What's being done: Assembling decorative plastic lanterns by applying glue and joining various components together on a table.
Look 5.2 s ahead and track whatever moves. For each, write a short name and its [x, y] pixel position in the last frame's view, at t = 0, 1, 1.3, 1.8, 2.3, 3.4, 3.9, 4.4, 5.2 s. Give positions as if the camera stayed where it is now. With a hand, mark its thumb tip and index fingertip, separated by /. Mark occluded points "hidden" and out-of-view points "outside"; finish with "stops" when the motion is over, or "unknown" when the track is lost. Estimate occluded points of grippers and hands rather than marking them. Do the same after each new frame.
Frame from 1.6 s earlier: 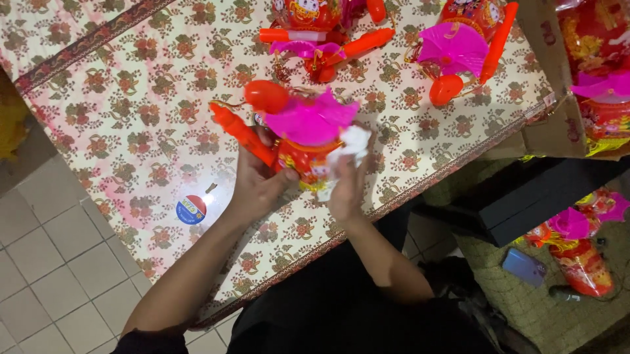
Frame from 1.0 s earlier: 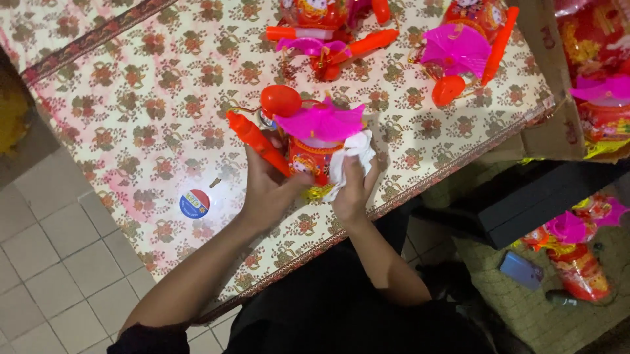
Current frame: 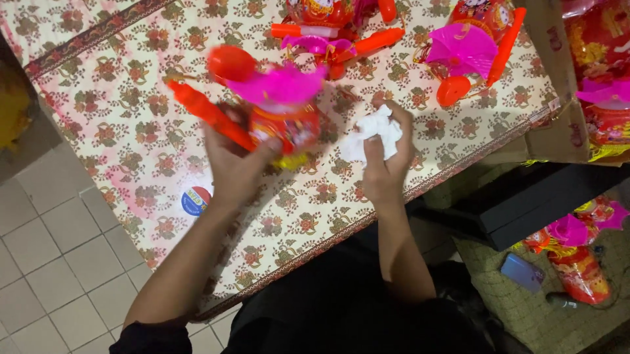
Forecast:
red lantern with pink roof: [282, 113] [285, 117] [334, 92] [321, 128] [362, 154] outside outside outside outside
crumpled white tissue: [372, 136] [388, 98] stops
left hand: [281, 143]/[235, 122] [270, 149]/[239, 126] [233, 111]/[237, 121] [283, 138]/[290, 123] [278, 140]/[302, 132] [626, 129]/[622, 89] outside unknown
right hand: [375, 129]/[382, 98] [298, 136]/[303, 57] [366, 80]/[363, 46] [348, 137]/[351, 105] [399, 156]/[389, 144] outside outside outside outside

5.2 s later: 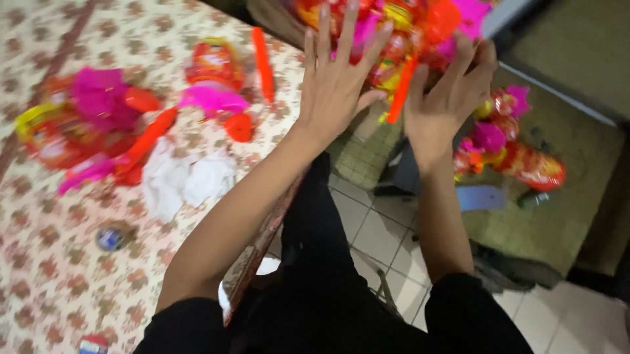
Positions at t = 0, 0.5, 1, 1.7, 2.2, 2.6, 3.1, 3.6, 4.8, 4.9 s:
red lantern with pink roof: [215, 77] [215, 77] [103, 111] outside outside [4, 214] [98, 183] [21, 214] stops
orange lantern handle tube: [263, 63] hidden hidden [179, 217] [94, 243] [118, 229] [117, 236] [93, 242] [109, 242] [107, 240]
orange handle cap: hidden hidden hidden hidden outside [52, 241] [71, 239] [35, 260] [48, 268] [47, 268]
crumpled white tissue: [187, 179] [165, 191] [48, 279] stops
left hand: [386, 92]/[388, 28] [217, 195]/[210, 189] [139, 246]/[138, 239] [167, 244]/[156, 224] [1, 287]/[32, 248] [52, 274]/[81, 246] [73, 264]/[71, 243] [45, 273]/[8, 273] [43, 288]/[26, 273] [42, 288]/[24, 274]
right hand: [430, 63]/[451, 40] [215, 124]/[215, 64] [78, 145]/[74, 76] [24, 207]/outside [37, 221]/outside [64, 168]/[44, 144] [102, 130]/[150, 145] [47, 94]/[80, 84] [52, 281]/[34, 262] [51, 280]/[34, 261]

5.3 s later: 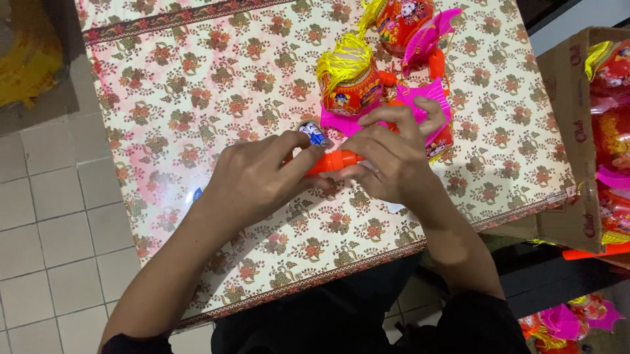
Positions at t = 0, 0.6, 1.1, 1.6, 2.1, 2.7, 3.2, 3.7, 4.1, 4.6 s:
orange lantern handle tube: [317, 163] [313, 161] [317, 151] [315, 150] [313, 149] [301, 155] [275, 153] [314, 160] [310, 141] [314, 145]
orange handle cap: [345, 158] [348, 156] [345, 148] [341, 151] [343, 147] [336, 139] [342, 123] hidden hidden hidden
blue and white battery: hidden hidden hidden hidden hidden hidden hidden hidden [346, 120] [333, 147]
left hand: [323, 176]/[319, 152] [319, 166]/[318, 144] [308, 148]/[318, 137] [305, 153]/[316, 132] [315, 159]/[314, 131] [299, 150]/[309, 142] [287, 141]/[274, 134] [307, 151]/[329, 138] [318, 153]/[316, 129] [316, 155]/[320, 133]
right hand: [331, 177]/[336, 147] [337, 172]/[342, 140] [338, 158]/[344, 134] [331, 160]/[335, 137] [333, 160]/[337, 128] [339, 146]/[340, 129] [344, 138]/[344, 118] [346, 158]/[331, 148] [353, 130]/[356, 114] [347, 155]/[343, 138]

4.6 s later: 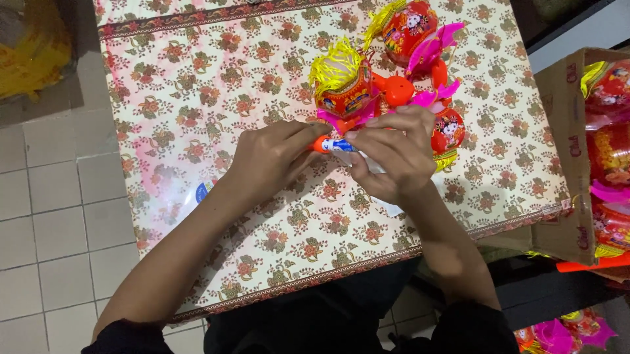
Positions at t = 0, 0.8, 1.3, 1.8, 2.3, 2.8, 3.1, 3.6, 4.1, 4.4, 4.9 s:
orange lantern handle tube: [319, 145] [265, 114] [300, 152] [312, 138] [316, 155] [294, 155] [237, 117] [234, 118] [309, 152] [307, 148] [304, 144]
blue and white battery: hidden [314, 134] [337, 134] [365, 135] [327, 161] [303, 163] hidden hidden hidden [321, 150] [317, 144]
left hand: [320, 154]/[325, 133] [278, 109]/[287, 98] [313, 140]/[310, 128] [325, 164]/[319, 126] [331, 182]/[321, 144] [309, 172]/[307, 156] [243, 115]/[252, 125] [242, 112]/[250, 123] [324, 161]/[315, 142] [323, 160]/[314, 141] [320, 154]/[313, 132]
right hand: [351, 154]/[348, 138] [339, 144]/[340, 138] [319, 161]/[325, 147] [380, 151]/[386, 134] [334, 168]/[331, 158] [354, 173]/[340, 163] [465, 108]/[449, 98] [356, 126]/[352, 114] [338, 128]/[344, 110] [338, 126]/[351, 110] [343, 122]/[349, 116]

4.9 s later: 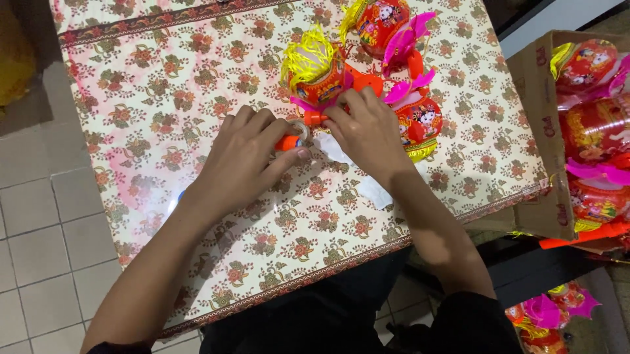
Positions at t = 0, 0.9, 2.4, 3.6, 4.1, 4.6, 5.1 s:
orange lantern handle tube: [286, 144] [291, 139] [289, 146] [300, 138] [301, 135] stops
orange handle cap: [314, 118] [316, 134] [313, 143] [332, 138] [332, 131] stops
left hand: [303, 153]/[295, 131] [303, 149]/[300, 130] [295, 156]/[292, 136] [294, 143]/[297, 123] [295, 141]/[298, 121] [298, 136]/[300, 122] [296, 135]/[292, 115]
right hand: [324, 119]/[330, 112] [328, 135]/[326, 127] [314, 148]/[312, 138] [334, 142]/[332, 131] [333, 137]/[332, 122] [332, 142]/[334, 119] [339, 141]/[340, 117]

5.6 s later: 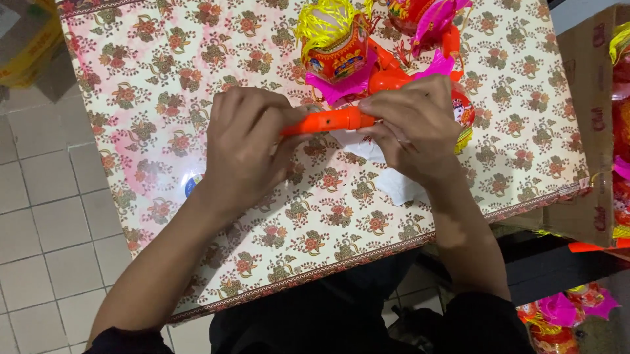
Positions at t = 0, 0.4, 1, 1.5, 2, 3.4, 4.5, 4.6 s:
red lantern with pink roof: [455, 102] [455, 102] [455, 102] [440, 105] [453, 94] [381, 128] [408, 112] [408, 107]
orange lantern handle tube: [315, 123] [318, 126] [322, 132] [311, 112] [323, 112] [302, 116] [307, 131] [312, 134]
orange handle cap: [360, 118] [360, 119] [349, 127] [333, 85] [342, 77] [320, 82] [339, 132] [343, 134]
left hand: [309, 120]/[297, 118] [311, 126]/[296, 125] [295, 133]/[322, 112] [299, 124]/[317, 112] [314, 133]/[331, 96] [289, 134]/[306, 98] [316, 129]/[304, 114] [324, 133]/[308, 121]
right hand: [361, 132]/[366, 105] [360, 128]/[365, 109] [349, 132]/[350, 111] [414, 132]/[438, 45] [483, 76]/[477, 23] [423, 130]/[416, 74] [394, 129]/[399, 56] [392, 127]/[396, 55]

